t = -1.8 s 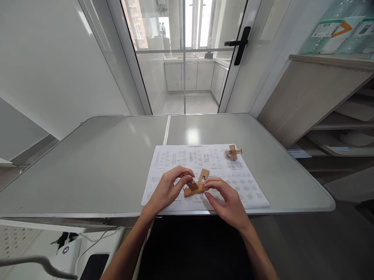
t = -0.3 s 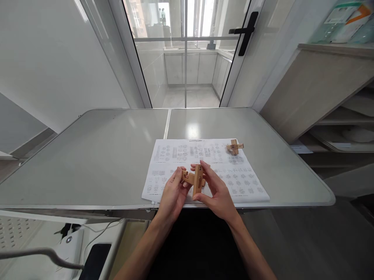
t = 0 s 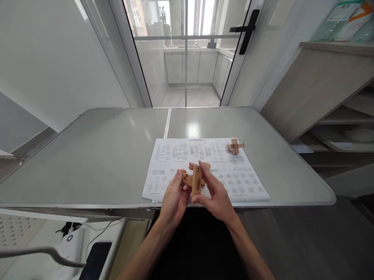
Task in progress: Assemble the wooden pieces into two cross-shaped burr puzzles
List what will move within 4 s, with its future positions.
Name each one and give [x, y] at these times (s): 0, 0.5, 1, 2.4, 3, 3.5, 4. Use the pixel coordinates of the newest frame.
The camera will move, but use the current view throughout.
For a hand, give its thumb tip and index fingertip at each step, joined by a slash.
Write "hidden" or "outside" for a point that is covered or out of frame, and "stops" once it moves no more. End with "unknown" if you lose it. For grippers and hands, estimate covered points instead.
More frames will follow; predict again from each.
notched wooden puzzle piece: [192, 180] [200, 186] [202, 188] [221, 176] [218, 176] stops
slotted wooden puzzle piece marked 2: [196, 182] [196, 185] [198, 187] [225, 178] [223, 177] [222, 182] [221, 182]
notched wooden puzzle piece marked 3: [205, 170] [205, 170] [205, 170] [205, 170] [200, 161] [225, 172] [220, 173]
left hand: [182, 168]/[188, 172] [188, 176]/[192, 179] [189, 180]/[193, 183] [198, 171]/[198, 170] [197, 165]/[196, 171] [215, 174]/[216, 170] [215, 172]/[211, 171]
right hand: [190, 198]/[199, 161] [193, 192]/[197, 170] [192, 191]/[194, 183] [219, 176]/[219, 171] [215, 177]/[217, 171] [214, 181]/[213, 178] [213, 181]/[216, 174]

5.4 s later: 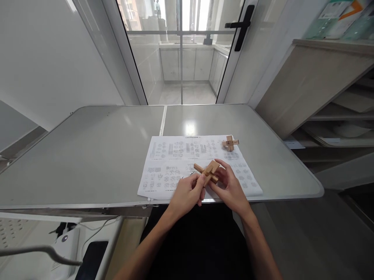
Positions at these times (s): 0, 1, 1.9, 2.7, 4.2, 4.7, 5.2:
notched wooden puzzle piece: [205, 173] [205, 170] [205, 169] [207, 171] [219, 181] stops
notched wooden puzzle piece marked 3: [209, 172] [209, 171] [211, 172] [212, 172] [202, 183] stops
left hand: [206, 174]/[204, 191] [207, 171]/[207, 186] [208, 175]/[210, 189] [208, 175]/[209, 191] [206, 182]/[206, 191] [204, 181]/[203, 191] [202, 183]/[204, 189]
right hand: [208, 180]/[213, 161] [211, 177]/[212, 184] [214, 179]/[214, 182] [214, 181]/[215, 184] [219, 189]/[211, 192] [220, 189]/[224, 176] [226, 187]/[224, 185]

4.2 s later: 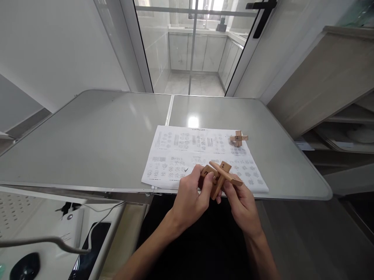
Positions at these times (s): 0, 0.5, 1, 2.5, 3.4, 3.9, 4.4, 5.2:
notched wooden puzzle piece: [226, 174] [226, 175] [227, 176] [227, 178] [221, 179] [215, 182] [222, 186] [227, 191]
slotted wooden puzzle piece marked 2: [220, 180] [219, 181] [221, 181] [221, 181] [217, 178] [214, 175] [222, 182] [228, 184]
notched wooden puzzle piece marked 3: [209, 175] [209, 176] [209, 178] [208, 177] [206, 175] [202, 174] [212, 176] [217, 180]
left hand: [213, 174]/[213, 183] [211, 173]/[209, 183] [209, 174]/[210, 181] [208, 170]/[210, 179] [203, 171]/[208, 176] [203, 169]/[205, 176] [205, 171]/[209, 184] [206, 177]/[211, 184]
right hand: [226, 182]/[217, 185] [226, 182]/[233, 170] [234, 181]/[232, 178] [233, 181]/[231, 179] [228, 182]/[224, 180] [224, 184]/[218, 183] [228, 185]/[222, 183] [242, 202]/[226, 169]

